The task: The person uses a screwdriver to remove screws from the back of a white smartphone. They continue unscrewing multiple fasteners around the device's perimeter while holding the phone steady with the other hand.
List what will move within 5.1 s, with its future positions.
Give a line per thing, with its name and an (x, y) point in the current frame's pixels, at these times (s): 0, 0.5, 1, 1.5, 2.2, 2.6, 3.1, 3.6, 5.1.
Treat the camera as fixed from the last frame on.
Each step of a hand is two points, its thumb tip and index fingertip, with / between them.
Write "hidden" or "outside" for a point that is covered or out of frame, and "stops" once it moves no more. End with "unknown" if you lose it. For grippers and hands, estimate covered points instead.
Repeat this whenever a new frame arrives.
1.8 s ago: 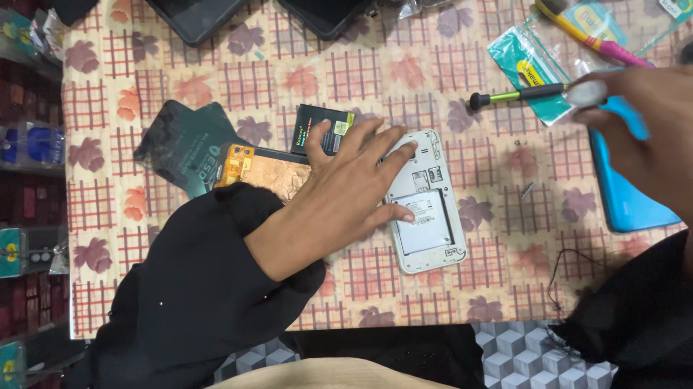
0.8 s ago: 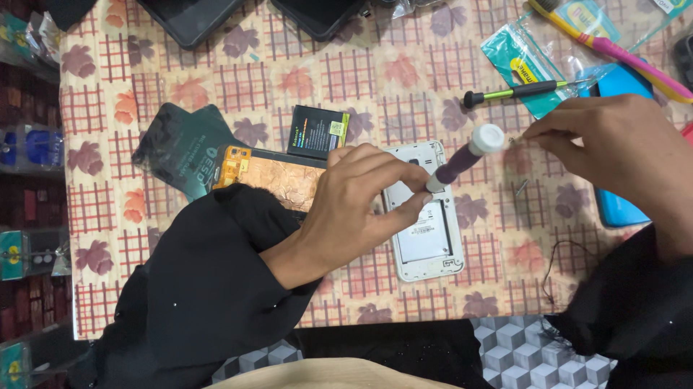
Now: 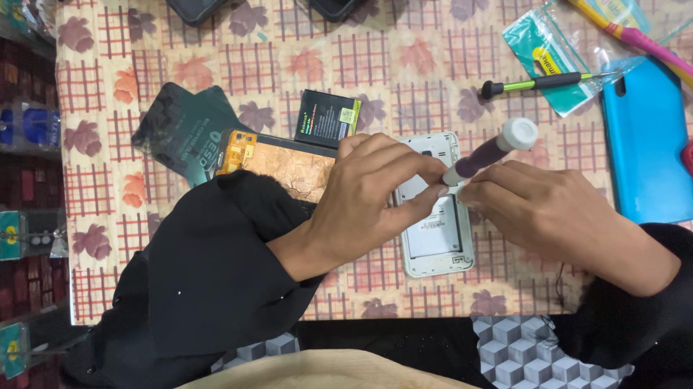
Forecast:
purple and white screwdriver: (476, 161) (483, 164) (487, 165) (487, 171) (488, 172) (489, 173) (497, 178) (585, 221) (526, 210)
right hand: (484, 206)/(474, 194) (492, 210)/(465, 194) (499, 218)/(469, 197) (496, 207)/(482, 195) (498, 222)/(478, 197) (515, 215)/(475, 209) (498, 215)/(486, 193) (556, 233)/(572, 226) (509, 236)/(503, 195)

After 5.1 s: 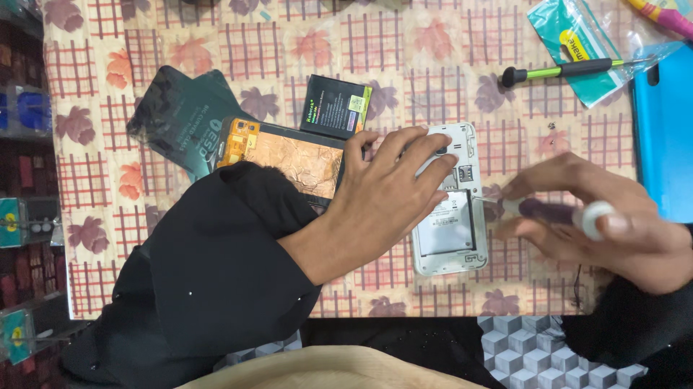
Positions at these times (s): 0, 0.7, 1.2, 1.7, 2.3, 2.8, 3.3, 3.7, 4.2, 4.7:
purple and white screwdriver: (545, 211) (542, 203) (554, 218) (556, 201) (555, 211) (541, 219) (624, 126) (589, 129) (499, 236) (472, 243)
white smartphone with open back: (447, 199) (446, 200) (449, 201) (449, 200) (446, 202) (447, 205) (450, 206) (447, 204) (431, 173) (430, 172)
left hand: (440, 200)/(449, 163) (439, 199)/(449, 162) (443, 202)/(452, 163) (443, 200)/(452, 162) (440, 199)/(450, 164) (441, 202)/(449, 167) (440, 201)/(449, 165) (438, 198)/(449, 162) (423, 169)/(428, 133) (417, 161)/(428, 128)
right hand: (523, 236)/(520, 194) (553, 236)/(511, 204) (530, 232)/(527, 213) (541, 234)/(560, 216) (538, 230)/outside (519, 206)/(527, 199) (601, 150)/(616, 105) (558, 149)/(580, 110) (471, 250)/(484, 224) (471, 256)/(477, 241)

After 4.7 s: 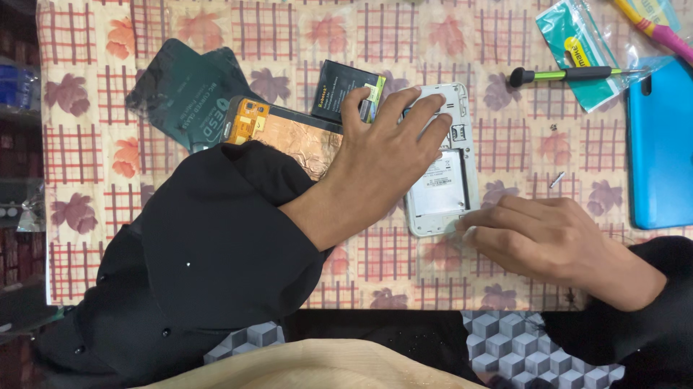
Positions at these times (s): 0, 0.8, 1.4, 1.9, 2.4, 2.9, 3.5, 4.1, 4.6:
purple and white screwdriver: (476, 230) (468, 224) (469, 223) (479, 213) (642, 180) (625, 179) (583, 183) (604, 212) (571, 256)
left hand: (426, 149)/(441, 116) (421, 152)/(442, 116) (423, 149)/(444, 114) (424, 148)/(444, 121) (448, 223)/(451, 219) (458, 231)/(456, 223) (442, 229)/(456, 220) (445, 230)/(459, 221) (449, 235)/(462, 219)
right hand: (473, 244)/(484, 227) (483, 242)/(464, 224) (483, 238)/(465, 223) (488, 227)/(482, 213) outside/(656, 183) (662, 185)/(626, 155) (586, 192)/(648, 150) (617, 230)/(553, 210) (551, 286)/(520, 245)

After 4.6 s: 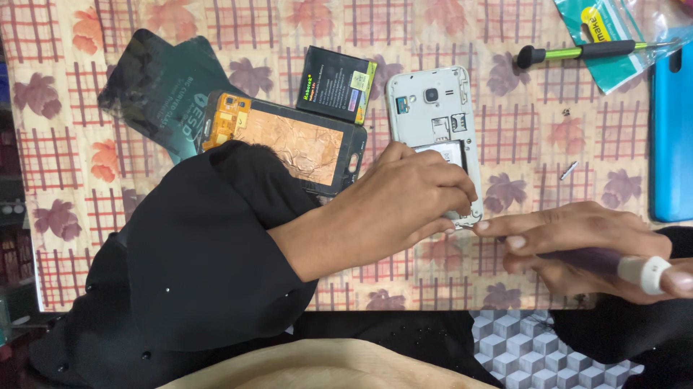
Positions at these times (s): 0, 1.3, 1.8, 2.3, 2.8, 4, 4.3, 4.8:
purple and white screwdriver: (579, 258) (535, 262) (531, 271) (531, 289) (531, 283) (501, 336) (506, 350) (532, 291)
white smartphone with open back: (435, 149) (430, 147) (432, 151) (442, 168) (445, 171) (446, 210) stops
left hand: (447, 234)/(460, 217) (442, 234)/(457, 217) (449, 233)/(471, 214) (449, 238)/(469, 218) (451, 246)/(471, 224) (564, 113)/(556, 121) (564, 105)/(568, 113) (521, 175)/(541, 157)
right hand: (556, 290)/(522, 247) (577, 316)/(502, 254) (544, 292)/(517, 260) (561, 316)/(538, 290) (574, 314)/(513, 270) (516, 366)/(491, 315) (481, 327)/(474, 310) (570, 311)/(503, 264)

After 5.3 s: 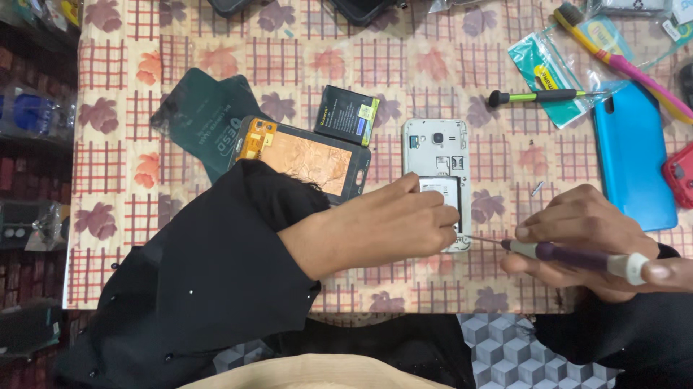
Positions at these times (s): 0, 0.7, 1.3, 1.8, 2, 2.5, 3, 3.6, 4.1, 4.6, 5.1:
purple and white screwdriver: (565, 255) (558, 261) (544, 271) (544, 266) (542, 264) (541, 265) (543, 273) (528, 273) (520, 273) (522, 277) (527, 277)
left hand: (429, 234)/(424, 236) (435, 250)/(416, 249) (423, 254)/(424, 252) (429, 249)/(417, 246) (421, 241)/(402, 248) (415, 235)/(414, 239) (416, 240)/(421, 244) (429, 251)/(427, 243) (430, 251)/(425, 243) (430, 250)/(432, 242) (432, 252)/(432, 243)
right hand: (510, 265)/(527, 240) (506, 268)/(527, 232) (493, 277)/(508, 249) (493, 273)/(508, 241) (495, 267)/(510, 237) (495, 276)/(507, 241) (502, 287)/(513, 249) (556, 282)/(502, 257) (514, 294)/(487, 254) (532, 294)/(487, 258) (509, 301)/(495, 254)

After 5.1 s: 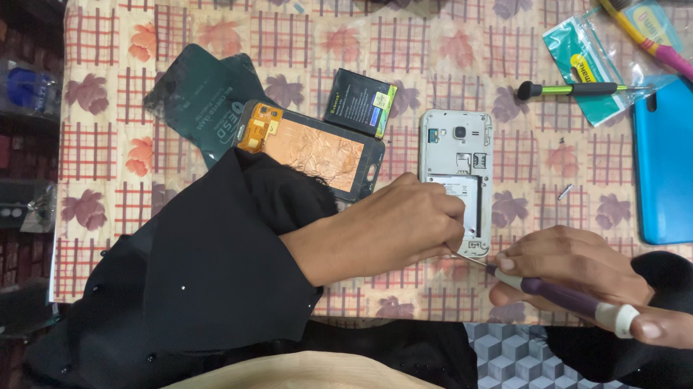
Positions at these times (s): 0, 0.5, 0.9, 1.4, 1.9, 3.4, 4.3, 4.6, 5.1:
purple and white screwdriver: (550, 292) (533, 291) (519, 286) (560, 298) (557, 302) (557, 306) (608, 324) (627, 315) (639, 330)
left hand: (447, 259)/(448, 249) (444, 259)/(452, 254) (441, 266)/(452, 251) (443, 268)/(454, 250) (448, 272)/(454, 258) (443, 269)/(453, 256) (445, 264)/(434, 255) (469, 256)/(465, 239) (476, 244)/(476, 206)
right hand: (529, 316)/(516, 265) (597, 317)/(506, 271) (570, 301)/(497, 270) (527, 317)/(533, 277) (593, 321)/(525, 282) (623, 324)/(507, 293) (527, 309)/(544, 292) (576, 312)/(570, 277) (572, 313)/(589, 292)

